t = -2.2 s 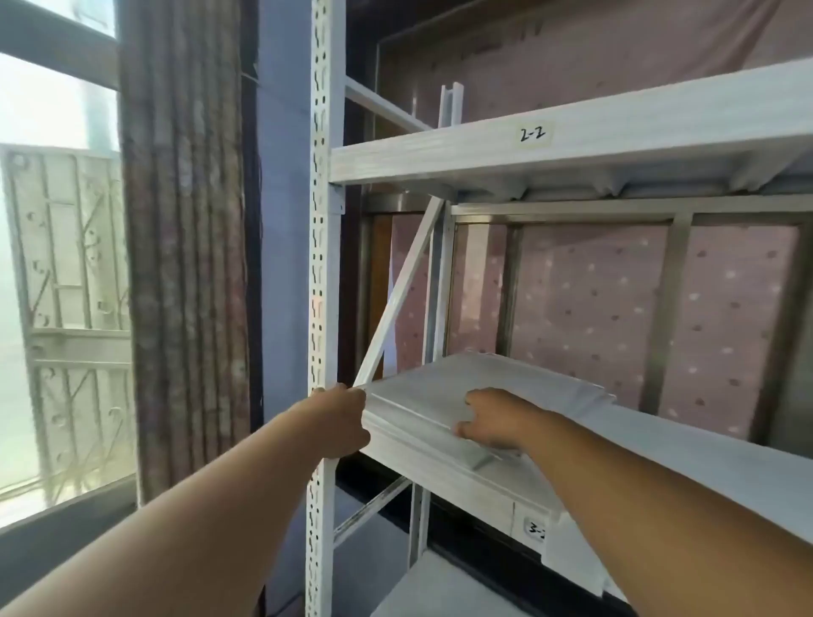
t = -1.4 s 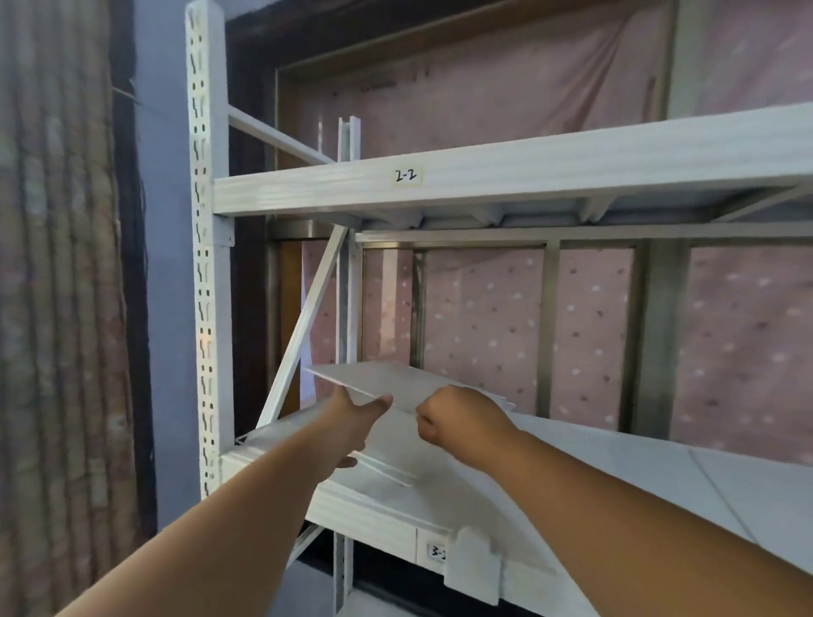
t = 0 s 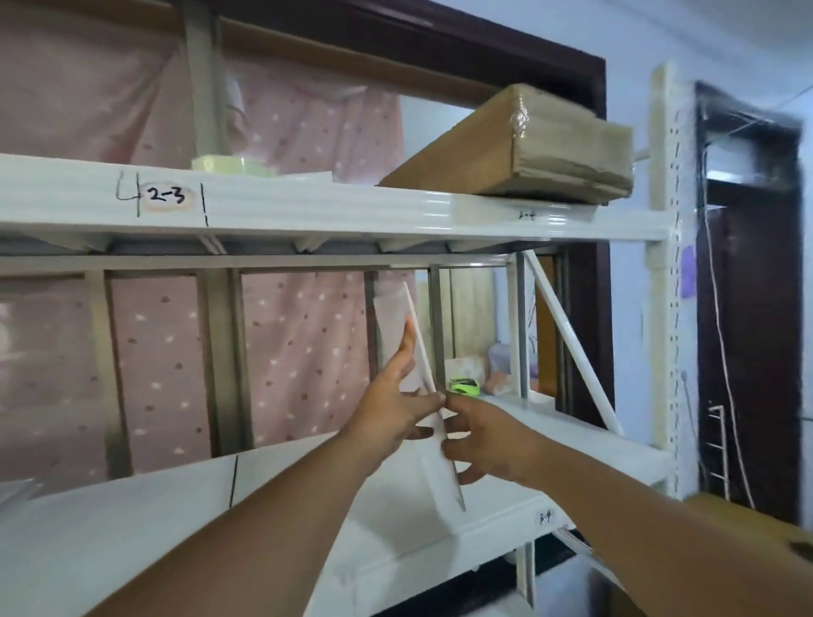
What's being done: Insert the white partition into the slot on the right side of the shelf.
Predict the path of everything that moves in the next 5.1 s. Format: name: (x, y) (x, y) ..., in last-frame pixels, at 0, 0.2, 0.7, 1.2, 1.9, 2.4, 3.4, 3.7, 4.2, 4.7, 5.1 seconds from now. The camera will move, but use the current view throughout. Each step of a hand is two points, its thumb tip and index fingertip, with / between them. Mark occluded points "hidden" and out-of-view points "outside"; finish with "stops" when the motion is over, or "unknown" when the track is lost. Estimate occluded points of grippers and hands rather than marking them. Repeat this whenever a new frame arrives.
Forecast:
white translucent partition panel: (417, 382) (459, 370) (517, 365) (535, 360) (535, 361) (537, 367) (536, 355) (537, 355) (536, 357) (532, 357) (536, 363)
left hand: (449, 396)/(411, 318) (509, 379)/(471, 304) (555, 358)/(521, 294) (572, 353)/(554, 288) (577, 361)/(556, 292) (583, 375)/(560, 313) (582, 359)/(564, 297) (582, 355)/(564, 295) (579, 363)/(563, 301) (583, 367)/(564, 305) (586, 376)/(562, 314)
right hand: (440, 448)/(416, 404) (500, 435)/(475, 391) (554, 422)/(531, 374) (566, 418)/(542, 374) (564, 423)/(545, 385) (563, 431)/(549, 394) (570, 420)/(562, 387) (567, 420)/(554, 387) (563, 421)/(563, 392) (569, 429)/(557, 401) (568, 432)/(567, 400)

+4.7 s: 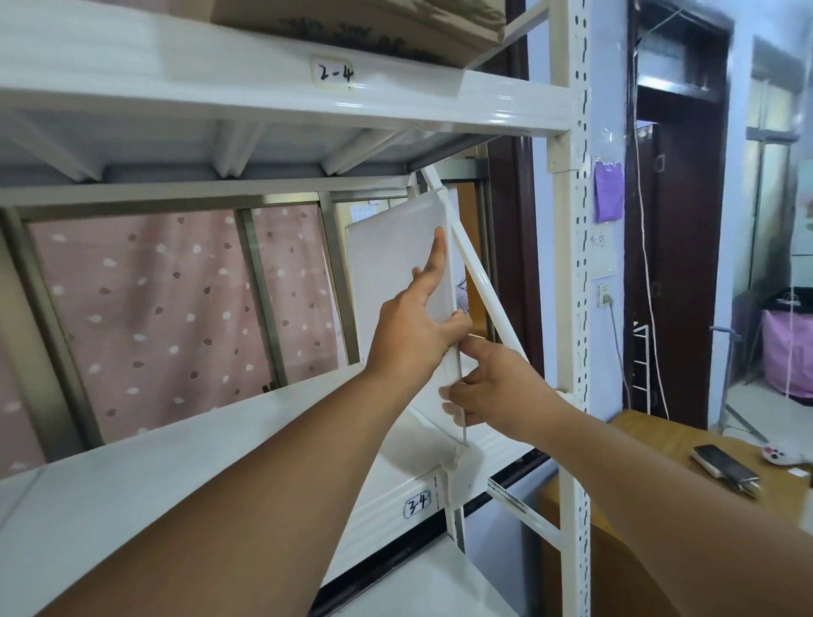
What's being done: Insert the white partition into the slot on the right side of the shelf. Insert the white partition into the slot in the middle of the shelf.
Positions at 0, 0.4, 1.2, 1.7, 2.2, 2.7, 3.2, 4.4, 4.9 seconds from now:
white translucent partition panel: (404, 303) (406, 309) (330, 313) (106, 388) stops
left hand: (463, 310)/(433, 229) (467, 321)/(431, 240) (415, 346)/(357, 276) (222, 419)/(206, 335) outside unknown
right hand: (449, 391)/(437, 356) (447, 396)/(440, 356) (424, 380)/(454, 350) (339, 430)/(416, 392) outside/(63, 435) unknown

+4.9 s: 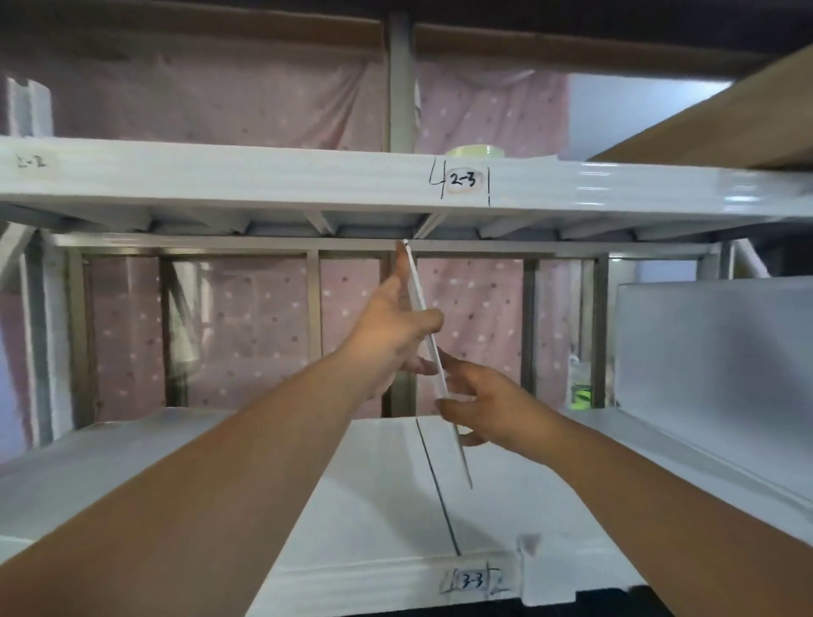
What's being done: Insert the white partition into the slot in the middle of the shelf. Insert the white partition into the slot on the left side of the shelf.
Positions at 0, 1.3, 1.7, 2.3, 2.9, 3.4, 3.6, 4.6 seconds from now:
white translucent partition panel: (434, 356) (511, 385) (515, 388) (511, 384) (480, 379) stops
white translucent partition panel: (95, 464) (95, 464) (95, 464) (95, 464) (95, 464) (95, 464) (95, 464) (46, 480)
left hand: (442, 326)/(408, 263) (550, 356)/(514, 270) unknown
right hand: (429, 401)/(426, 346) (537, 445)/(519, 444) (541, 458)/(523, 448) (543, 464)/(530, 453) (504, 331)/(535, 245) (284, 404)/(315, 331) (207, 437)/(243, 366) (24, 534)/(61, 519)

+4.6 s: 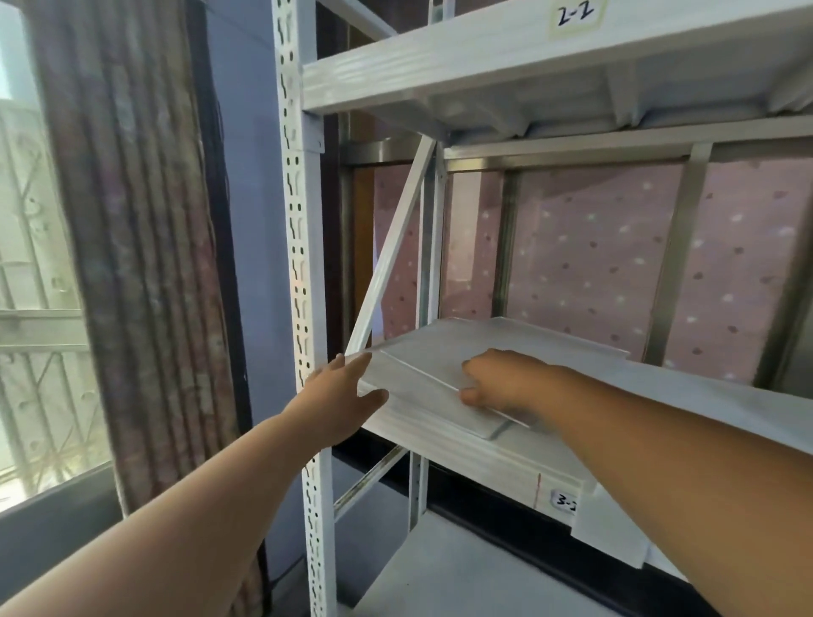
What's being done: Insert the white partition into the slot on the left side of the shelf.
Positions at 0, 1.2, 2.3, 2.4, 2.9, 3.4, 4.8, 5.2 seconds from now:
white translucent partition panel: (502, 359) (588, 267) (584, 288) (594, 295) (596, 314) (613, 289) (597, 295) (606, 291)
left hand: (387, 392)/(369, 348) (674, 290)/(660, 224) (636, 337)/(654, 252) (647, 339)/(670, 249) (659, 360)/(682, 273) (664, 341)/(692, 253) (648, 342)/(662, 290) (658, 331)/(671, 266)
right hand: (461, 393)/(481, 391) (632, 395)/(644, 309) (605, 419)/(630, 335) (610, 423)/(627, 338) (612, 440)/(617, 365) (624, 421)/(624, 356) (611, 434)/(631, 359) (619, 435)/(629, 368)

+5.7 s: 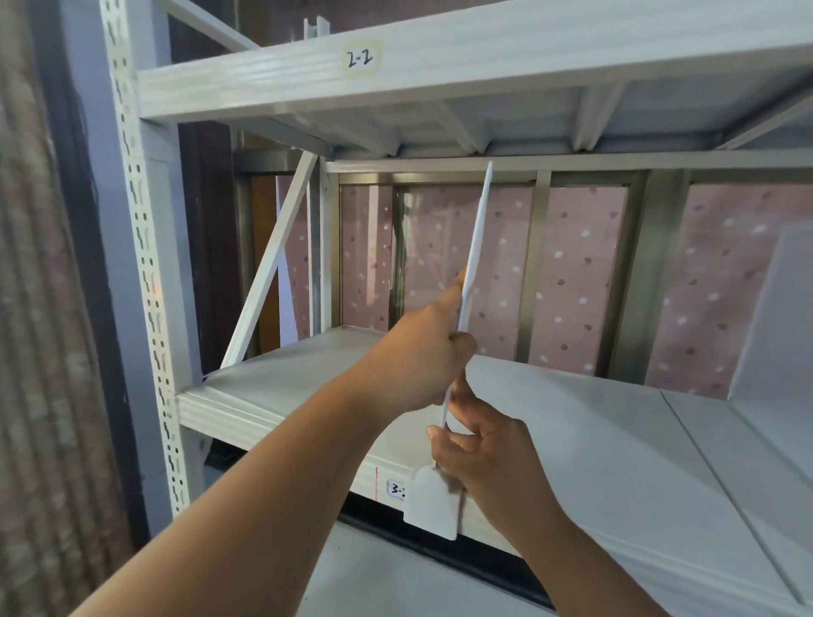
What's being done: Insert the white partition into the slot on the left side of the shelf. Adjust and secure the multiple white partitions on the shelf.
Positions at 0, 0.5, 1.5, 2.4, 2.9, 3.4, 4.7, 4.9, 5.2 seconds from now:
white translucent partition panel: (781, 343) (781, 343) (781, 343) (781, 343) (781, 343) (781, 343) outside outside outside
white translucent partition panel: (466, 299) (469, 292) (477, 301) (474, 317) (464, 311) (450, 313) (611, 351) stops
left hand: (461, 337)/(472, 273) (458, 332)/(467, 285) (452, 365)/(440, 330) (458, 526)/(478, 513) (443, 522)/(461, 506) (421, 509)/(446, 497) (754, 600)/outside (766, 601)/outside outside
right hand: (432, 425)/(447, 364) (430, 434)/(443, 365) (444, 411)/(459, 375) (454, 502)/(453, 438) (439, 499)/(458, 457) (423, 497)/(466, 476) outside outside outside

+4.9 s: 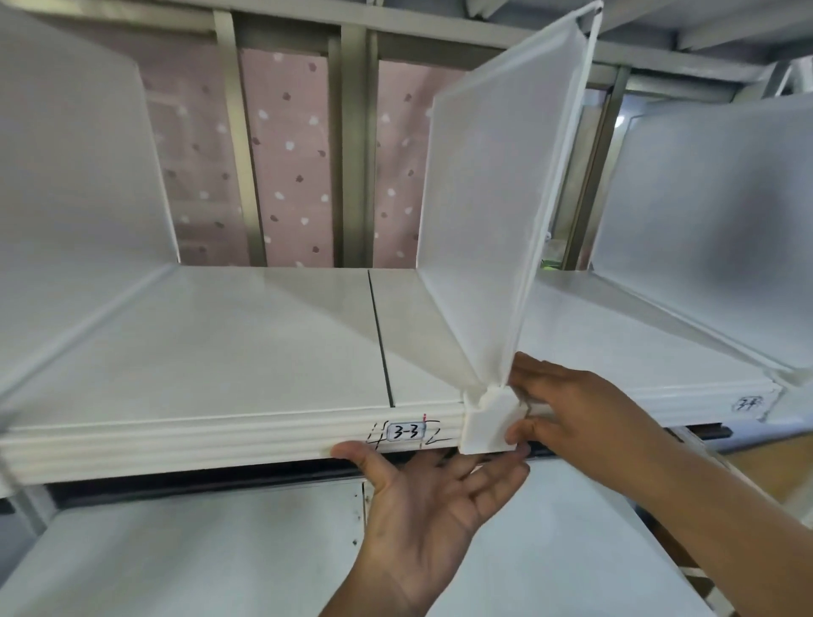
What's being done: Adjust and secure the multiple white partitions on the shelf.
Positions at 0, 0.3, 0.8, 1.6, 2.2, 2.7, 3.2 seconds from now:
white translucent partition panel: (711, 229) (711, 229) (711, 229) (711, 229) (711, 229) (727, 208) (711, 212)
white translucent partition panel: (489, 210) (471, 203) (449, 205) (384, 239) stops
left hand: (359, 417)/(482, 418) (360, 434)/(481, 427) (358, 425)/(467, 420) (739, 429)/(753, 461) (723, 389)/(763, 389) (736, 386)/(765, 387) (740, 391)/(747, 403)
right hand: (503, 429)/(489, 356) (485, 436)/(495, 354) (459, 437)/(498, 379) outside (784, 409)/(772, 373) (772, 406)/(770, 349) (779, 406)/(776, 346)

